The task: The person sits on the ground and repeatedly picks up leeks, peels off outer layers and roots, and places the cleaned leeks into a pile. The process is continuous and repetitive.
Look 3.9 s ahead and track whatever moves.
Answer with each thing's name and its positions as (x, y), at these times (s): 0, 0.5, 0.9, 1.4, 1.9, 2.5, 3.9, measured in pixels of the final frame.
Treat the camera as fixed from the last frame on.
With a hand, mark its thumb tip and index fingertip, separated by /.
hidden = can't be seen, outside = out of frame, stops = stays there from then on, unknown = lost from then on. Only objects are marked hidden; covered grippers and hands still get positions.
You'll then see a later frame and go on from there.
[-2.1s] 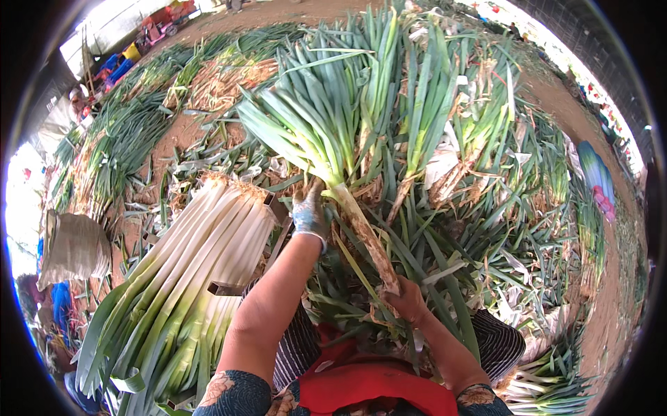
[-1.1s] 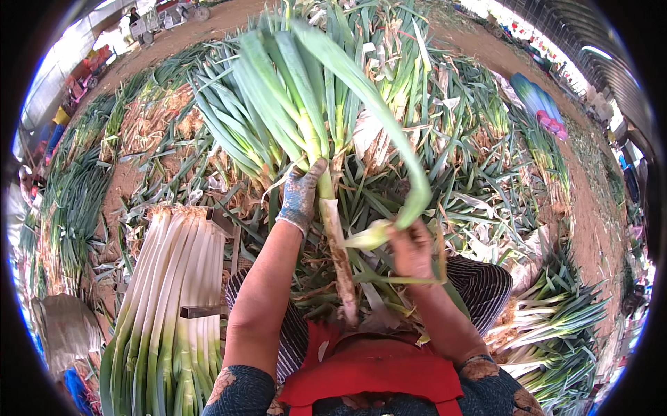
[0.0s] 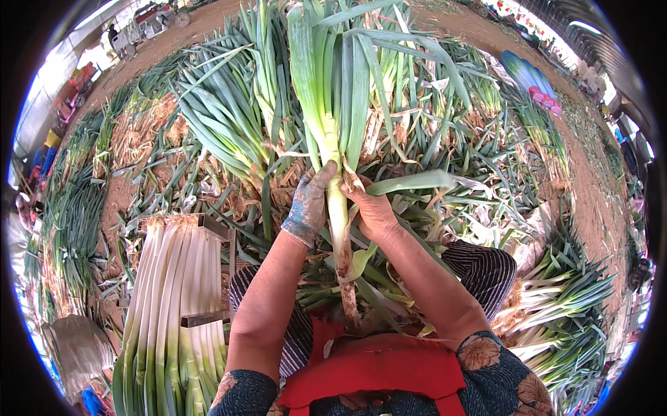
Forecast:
large leek with a white stalk: (335, 182) (344, 190) (340, 214) (233, 185) (204, 195) (295, 180) (282, 180)
leek outer leaf with sheath: (401, 184) (419, 188) (378, 279) (356, 323) (460, 280) stops
left hand: (332, 164)/(343, 161) (354, 177)/(358, 179) (345, 185)/(346, 187) (225, 149)/(224, 156) (183, 155)/(187, 165) (289, 158)/(301, 149) (280, 145)/(270, 146)
right hand: (343, 187)/(341, 174) (370, 214)/(375, 197) (379, 319)/(378, 307) (401, 345)/(399, 334) (461, 292)/(478, 262) (352, 285)/(349, 256) (375, 333)/(375, 325)

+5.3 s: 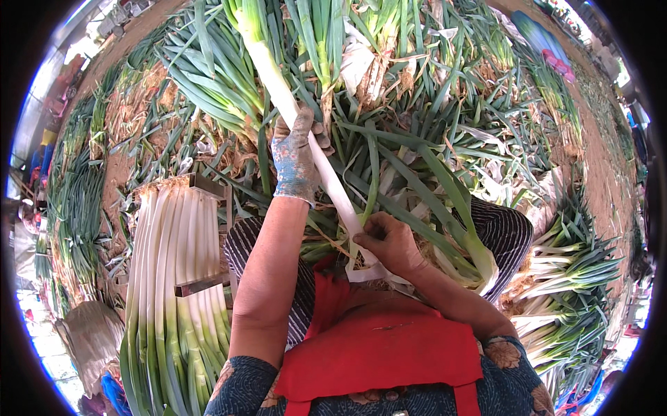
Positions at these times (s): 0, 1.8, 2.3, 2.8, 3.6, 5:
large leek with a white stalk: (302, 133) (302, 134) (301, 135) (301, 136) (262, 127) (288, 118)
left hand: (306, 108)/(308, 111) (297, 98)/(301, 92) (296, 99)/(298, 92) (297, 101)/(301, 93) (251, 94)/(247, 98) (308, 108)/(273, 94)
right hand: (357, 239)/(369, 234) (363, 248)/(363, 247) (363, 248)/(363, 245) (362, 248)/(363, 245) (404, 214)/(394, 201) (363, 229)/(372, 220)

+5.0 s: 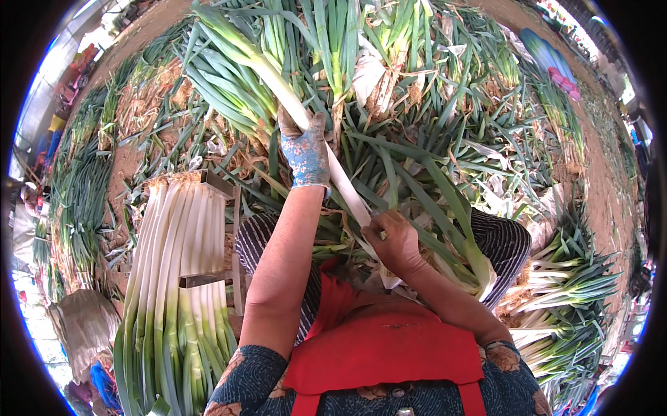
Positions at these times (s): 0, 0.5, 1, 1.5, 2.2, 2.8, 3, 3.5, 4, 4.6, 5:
large leek with a white stalk: (303, 123) (318, 129) (321, 130) (318, 114) (311, 119) (355, 123) (371, 132) (345, 129) (328, 149) (203, 141) (161, 153)
leek outer leaf with sheath: hidden hidden hidden hidden hidden hidden hidden (462, 138) (424, 189) (444, 276) (470, 235)
left hand: (322, 115)/(290, 99) (310, 112)/(321, 114) (328, 119)/(324, 113) (341, 123)/(337, 124) (333, 125)/(311, 113) (359, 59)/(359, 68) (377, 81)/(379, 84) (339, 80)/(343, 90) (331, 112)/(332, 118) (184, 100)/(182, 105) (129, 123)/(129, 129)
right hand: (367, 233)/(376, 224) (362, 213)/(371, 197) (365, 214)/(372, 207) (370, 221)/(377, 216) (403, 241)/(411, 212) (364, 226)/(362, 215) (377, 118)/(376, 105) (437, 151)/(442, 143) (384, 202)/(375, 188) (430, 302)/(418, 292) (471, 243)/(491, 205)

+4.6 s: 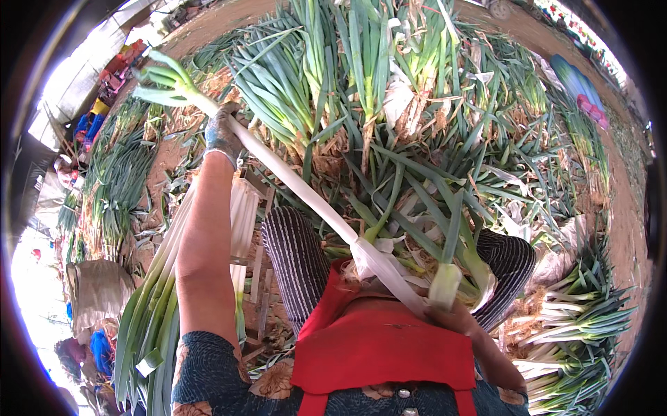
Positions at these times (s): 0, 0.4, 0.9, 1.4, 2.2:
large leek with a white stalk: (248, 140) (211, 145) (191, 157) (200, 143) (157, 265)
leek outer leaf with sheath: (445, 283) (471, 244) hidden hidden hidden
left hand: (236, 104)/(233, 108) (186, 115)/(185, 120) (162, 128)/(165, 133) (196, 133)/(196, 128) (129, 287)/(134, 285)
right hand: (428, 305)/(419, 297) (471, 251)/(493, 218) (390, 265)/(385, 255) (336, 202)/(326, 172) (372, 168)/(372, 156)

